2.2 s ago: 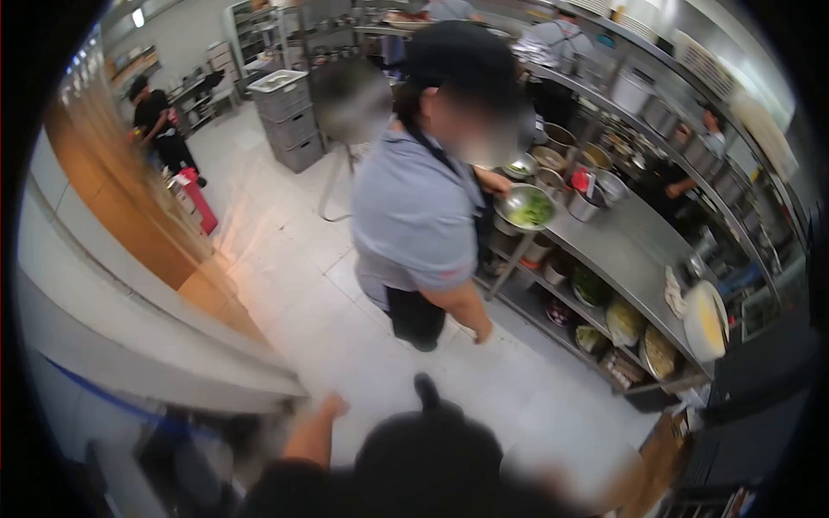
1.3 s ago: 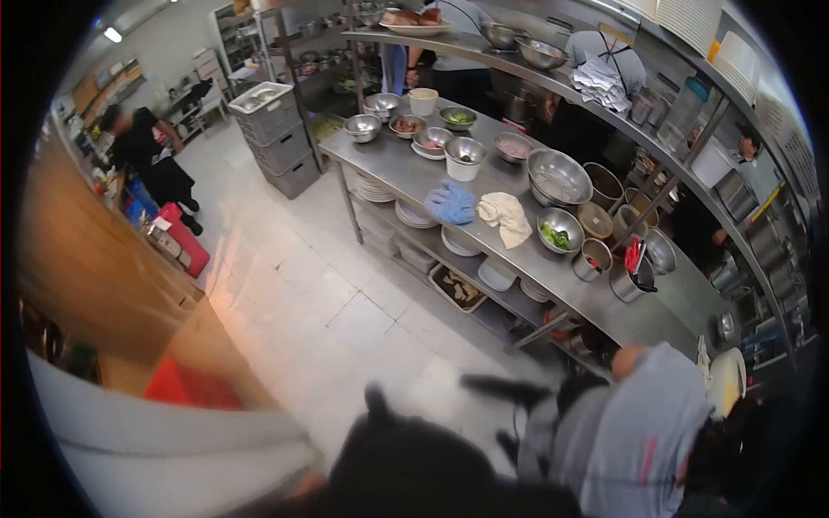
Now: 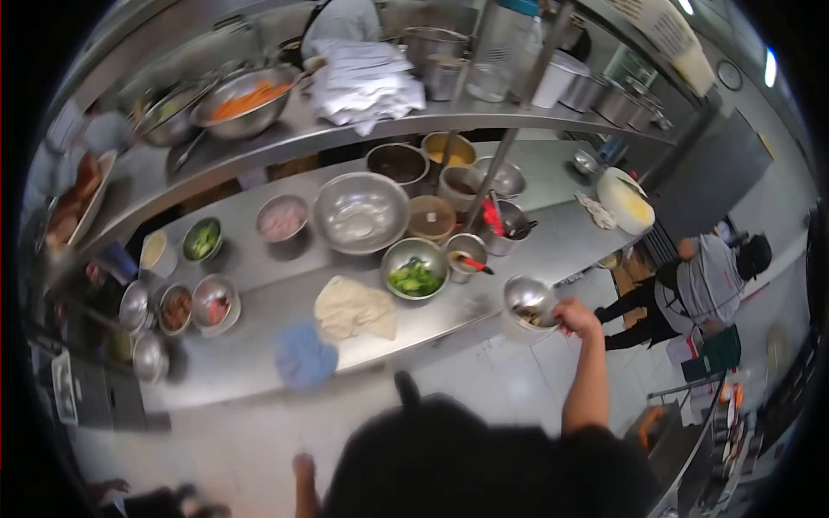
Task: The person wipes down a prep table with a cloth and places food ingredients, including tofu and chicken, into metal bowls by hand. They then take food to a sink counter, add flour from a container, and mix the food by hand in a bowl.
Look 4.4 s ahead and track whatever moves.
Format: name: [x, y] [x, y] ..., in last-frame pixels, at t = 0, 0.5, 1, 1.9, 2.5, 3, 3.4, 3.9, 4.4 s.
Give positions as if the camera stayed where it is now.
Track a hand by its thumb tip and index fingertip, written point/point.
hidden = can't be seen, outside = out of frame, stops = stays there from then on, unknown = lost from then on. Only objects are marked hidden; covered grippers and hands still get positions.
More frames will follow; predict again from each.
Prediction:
blue cloth: [304, 356] [304, 356] [304, 356] [267, 309] [262, 317] [280, 337] [258, 369] [230, 372] [199, 364]
cream cloth: [355, 310] [355, 310] [355, 310] [355, 310] [355, 310] [355, 310] [355, 310] [352, 316] [287, 306]
steel bowl of dark pieces on a white tub: [528, 306] [559, 223] [548, 186] stops
left hand: [315, 459]/[314, 459] [344, 426]/[338, 428] [334, 469]/[337, 473] [297, 491]/[298, 491] [276, 456]/[274, 453] [219, 323]/[218, 328] [234, 364]/[242, 360] [252, 374]/[235, 362] [214, 374]/[197, 367]
right hand: [552, 309]/[552, 313] [576, 231]/[569, 237] [315, 312]/[306, 300] [254, 297]/[250, 282] [266, 337]/[248, 330] [286, 363]/[267, 350] [247, 360]/[241, 335] [340, 346]/[334, 323] [274, 335]/[267, 313]

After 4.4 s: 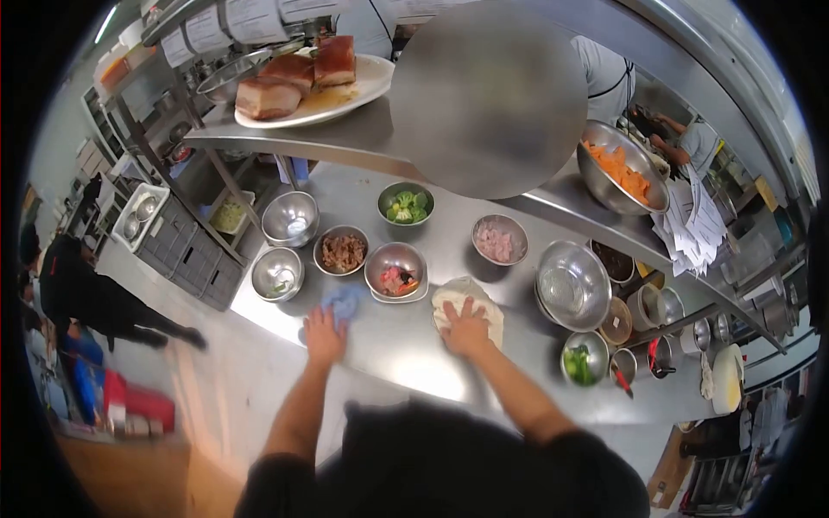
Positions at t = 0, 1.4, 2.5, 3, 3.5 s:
blue cloth: [337, 307] [326, 303] [352, 327] [351, 321] [325, 301]
cream cloth: [468, 312] [452, 336] stops
left hand: [348, 325]/[333, 308] [250, 283]/[246, 282] [253, 261]/[249, 250] [255, 260]/[253, 257] [250, 259]/[252, 257]
right hand: [445, 334]/[448, 308] [311, 321]/[307, 304] [318, 341]/[323, 323] [315, 329]/[326, 311] [283, 294]/[295, 280]

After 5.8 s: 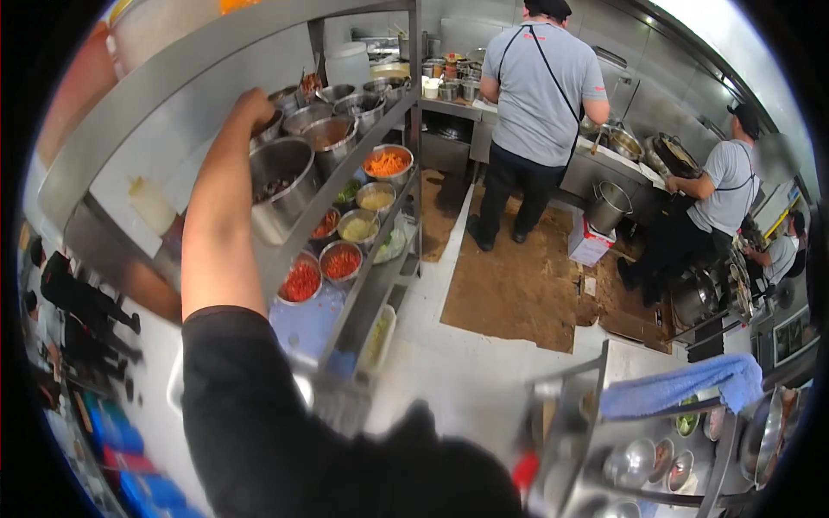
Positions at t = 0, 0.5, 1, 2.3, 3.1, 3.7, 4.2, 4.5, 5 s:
cream cloth: [686, 493] [686, 493] [686, 493] [686, 493] [686, 493] [657, 506] [647, 506] [660, 508] [654, 507]
steel bowl for dried chilies: hidden hidden hidden outside outside outside [694, 475] stops

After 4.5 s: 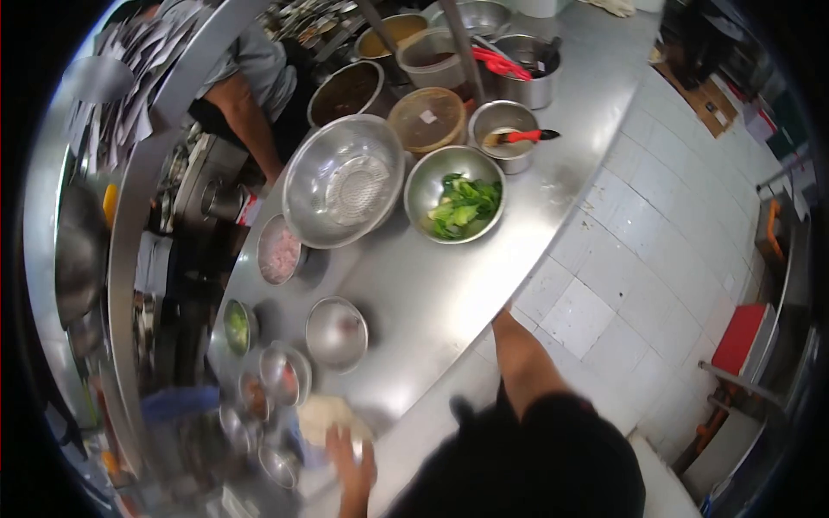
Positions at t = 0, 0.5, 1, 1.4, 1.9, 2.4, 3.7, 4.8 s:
steel bowl for dried chilies: [337, 334] [339, 334] [402, 351] [404, 404] [350, 338] stops
steel bowl of brown meat: [255, 396] [255, 396] [255, 396] [255, 396] [256, 398] [294, 369] [533, 9] [559, 40]
left hand: [367, 444]/[350, 428] [342, 369]/[343, 371] [378, 382]/[385, 378] [328, 426]/[333, 430] [265, 411]/[271, 412] [283, 404]/[289, 399] [442, 272]/[434, 267] [252, 344]/[246, 344]
right hand: [474, 283]/[489, 280] [474, 266]/[483, 265] [549, 382]/[549, 384] [427, 409]/[435, 411] [390, 391]/[398, 394] [345, 395]/[356, 390] [567, 12]/[559, 17] [601, 48]/[599, 59]

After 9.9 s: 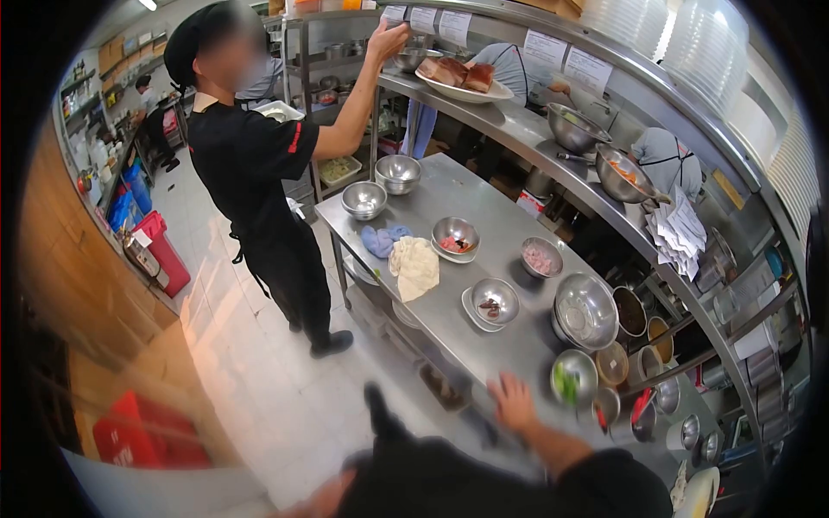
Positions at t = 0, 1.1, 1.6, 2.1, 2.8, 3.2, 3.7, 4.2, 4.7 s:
blue cloth: [381, 240] [381, 240] [381, 240] [381, 240] [381, 240] [390, 234] [392, 248] [395, 267] [433, 290]
cream cloth: [413, 265] [413, 265] [413, 265] [419, 261] [412, 255] [407, 262] [330, 286] [421, 276] [531, 337]
steel strainer bowl: [667, 395] [667, 395] [667, 395] [667, 388] [682, 421] [551, 343] [445, 194] [449, 187] [449, 187]
left hand: [355, 483]/[362, 472] [365, 477]/[371, 460] [365, 380]/[376, 355] [441, 275]/[429, 259] [459, 237]/[438, 222] [401, 251]/[393, 233] [330, 276]/[323, 277] [397, 237]/[395, 248] [447, 313]/[450, 293]

